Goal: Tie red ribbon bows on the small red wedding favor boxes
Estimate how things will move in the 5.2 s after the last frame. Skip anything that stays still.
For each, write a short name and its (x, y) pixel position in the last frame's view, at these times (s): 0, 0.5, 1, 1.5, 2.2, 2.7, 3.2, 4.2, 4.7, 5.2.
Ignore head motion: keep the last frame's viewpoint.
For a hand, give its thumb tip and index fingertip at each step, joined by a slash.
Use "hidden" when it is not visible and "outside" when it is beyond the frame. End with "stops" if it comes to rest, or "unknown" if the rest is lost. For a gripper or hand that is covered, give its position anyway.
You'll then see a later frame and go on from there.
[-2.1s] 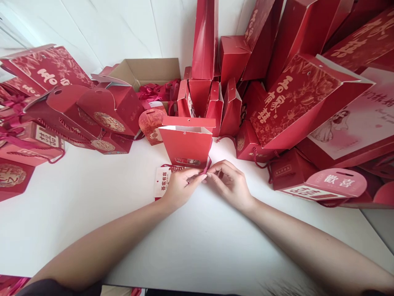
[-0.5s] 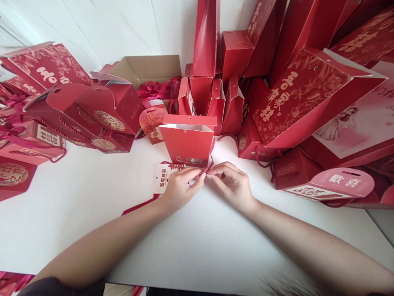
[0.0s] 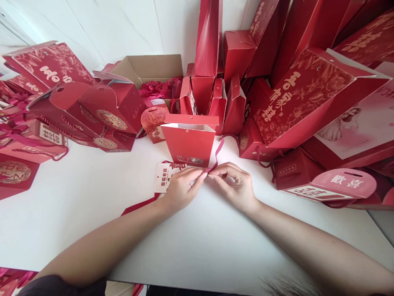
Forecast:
red handle strap with flower end: (216, 159) (215, 159) (215, 158) (216, 157) (207, 170) (206, 172) (206, 174) (204, 172) (206, 171) (208, 174)
left hand: (204, 175)/(210, 175) (203, 175)/(209, 175) (203, 173)/(208, 176) (203, 172)/(209, 168) (206, 181)/(211, 163) (205, 179)/(206, 178) (206, 179)/(206, 179) (206, 179)/(209, 169) (203, 171)/(201, 165) (206, 175)/(204, 172)

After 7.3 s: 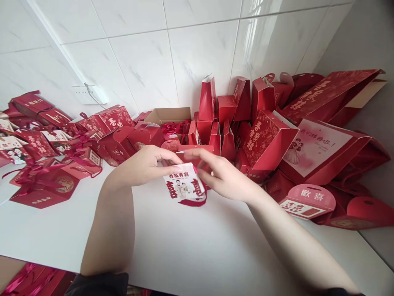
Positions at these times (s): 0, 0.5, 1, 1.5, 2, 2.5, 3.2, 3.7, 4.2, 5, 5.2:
small red favor box: (195, 156) (195, 156) (195, 156) (195, 156) (195, 156) (194, 166) (195, 178) (194, 177) (187, 171) (195, 168) (195, 168)
white printed wedding tag: (184, 183) (185, 182) (175, 183) (188, 184) (223, 164) (215, 189) (225, 208) (221, 204) (205, 180) (219, 177) (219, 179)
red satin ribbon: (194, 202) (201, 179) (251, 141) (250, 202) stops
left hand: (184, 168)/(185, 169) (185, 168)/(185, 172) (165, 171)/(163, 173) (182, 173)/(178, 177) (187, 148)/(188, 136) (191, 164)/(194, 153) (188, 173)/(169, 179) (188, 172)/(175, 180) (187, 171)/(184, 169) (192, 160)/(191, 159) (192, 158)/(194, 159)
right hand: (200, 169)/(185, 160) (207, 180)/(207, 181) (294, 110)/(297, 129) (244, 160)/(243, 149) (232, 164)/(229, 161) (218, 183)/(205, 177) (228, 201)/(215, 202) (223, 196)/(211, 195) (214, 175)/(198, 164) (207, 160)/(212, 165) (207, 162)/(203, 152)

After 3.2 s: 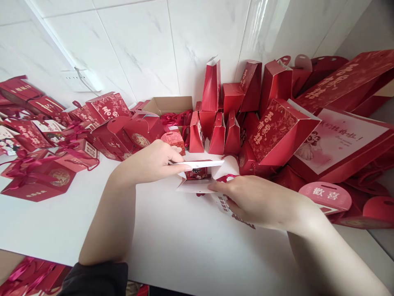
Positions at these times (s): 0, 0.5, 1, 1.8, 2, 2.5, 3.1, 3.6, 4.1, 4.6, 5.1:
small red favor box: (198, 175) (197, 174) (189, 168) (197, 163) (197, 163) (196, 165) stops
white printed wedding tag: (231, 207) (226, 204) (210, 177) (224, 173) (224, 176) (226, 176) (226, 182) (232, 172) (227, 132) (214, 142) (199, 156)
left hand: (190, 169)/(168, 175) (190, 168)/(175, 177) (188, 166)/(185, 165) (194, 154)/(193, 153) (194, 153)/(195, 153) (198, 161)/(200, 152) (198, 150)/(195, 160) (198, 150)/(201, 155) (197, 151)/(199, 156) (196, 156)/(199, 151) (185, 160)/(185, 157)
right hand: (234, 200)/(219, 200) (228, 194)/(215, 193) (219, 171)/(201, 160) (210, 155)/(215, 160) (210, 157)/(205, 145) (215, 154)/(202, 151) (208, 163)/(205, 149) (213, 148)/(211, 150) (240, 129)/(247, 108) (223, 139)/(227, 125) (209, 152)/(206, 143)

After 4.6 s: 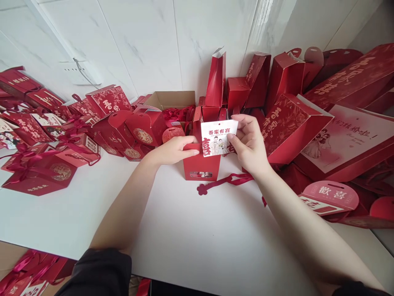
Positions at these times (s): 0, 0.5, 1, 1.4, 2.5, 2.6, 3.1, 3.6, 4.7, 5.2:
white printed wedding tag: (219, 138) (202, 152) (199, 157) (199, 157) (201, 158) stops
left hand: (199, 152)/(202, 147) (188, 156)/(187, 153) (191, 155)/(189, 155) (194, 155)/(187, 159) (193, 157)/(178, 160) (193, 157)/(178, 160) (193, 141)/(179, 155) (186, 137)/(181, 154) (186, 138)/(180, 157) (187, 139)/(181, 157)
right hand: (228, 135)/(233, 120) (212, 148)/(210, 138) (208, 153)/(203, 143) (209, 154)/(204, 145) (211, 154)/(206, 146) (210, 154)/(206, 146) (209, 156)/(204, 145) (210, 155)/(204, 145) (210, 155)/(205, 146) (213, 154)/(207, 145)

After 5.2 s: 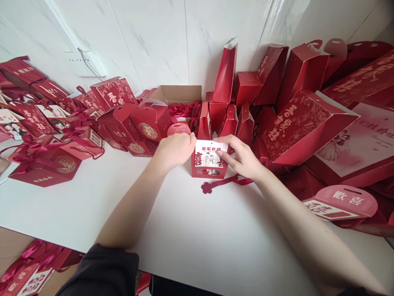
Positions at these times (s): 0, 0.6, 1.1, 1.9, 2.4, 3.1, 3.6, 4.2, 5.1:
small red favor box: (209, 162) (209, 162) (210, 162) (209, 161) (210, 162) (212, 162) (211, 161) (202, 153) (189, 146)
white printed wedding tag: (210, 154) (211, 154) (211, 153) (210, 153) (210, 154) (212, 154) (212, 154) (204, 143) (192, 135)
left hand: (194, 135)/(187, 153) (195, 134)/(188, 154) (196, 134)/(188, 154) (196, 134)/(188, 154) (195, 134)/(190, 149) (209, 141)/(213, 144) (210, 149)/(208, 148) (201, 133)/(199, 129) (192, 129)/(187, 127)
right hand: (220, 152)/(215, 142) (221, 152)/(216, 143) (220, 152)/(216, 142) (220, 152)/(215, 143) (220, 152)/(215, 143) (224, 146)/(218, 143) (223, 146)/(221, 144) (235, 141)/(233, 133) (213, 194)/(217, 187)

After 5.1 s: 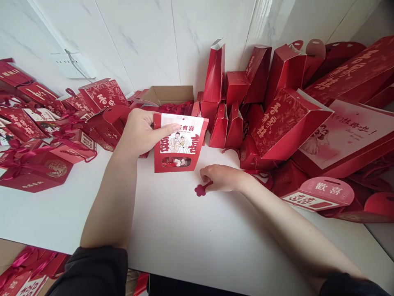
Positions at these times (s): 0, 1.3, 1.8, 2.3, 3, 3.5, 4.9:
small red favor box: (178, 146) hidden (200, 169) (205, 157) (207, 160) stops
white printed wedding tag: (181, 136) hidden (204, 163) (205, 154) (207, 151) (207, 152) (207, 155)
red handle strap with flower end: (204, 188) (183, 197) (198, 139) (205, 134) (210, 132) (212, 114) (213, 125)
right hand: (206, 192)/(209, 185) (212, 205)/(209, 207) (217, 153)/(216, 155) (215, 144)/(214, 145) (216, 139)/(216, 141) (223, 136)/(212, 126) (215, 140)/(214, 140)

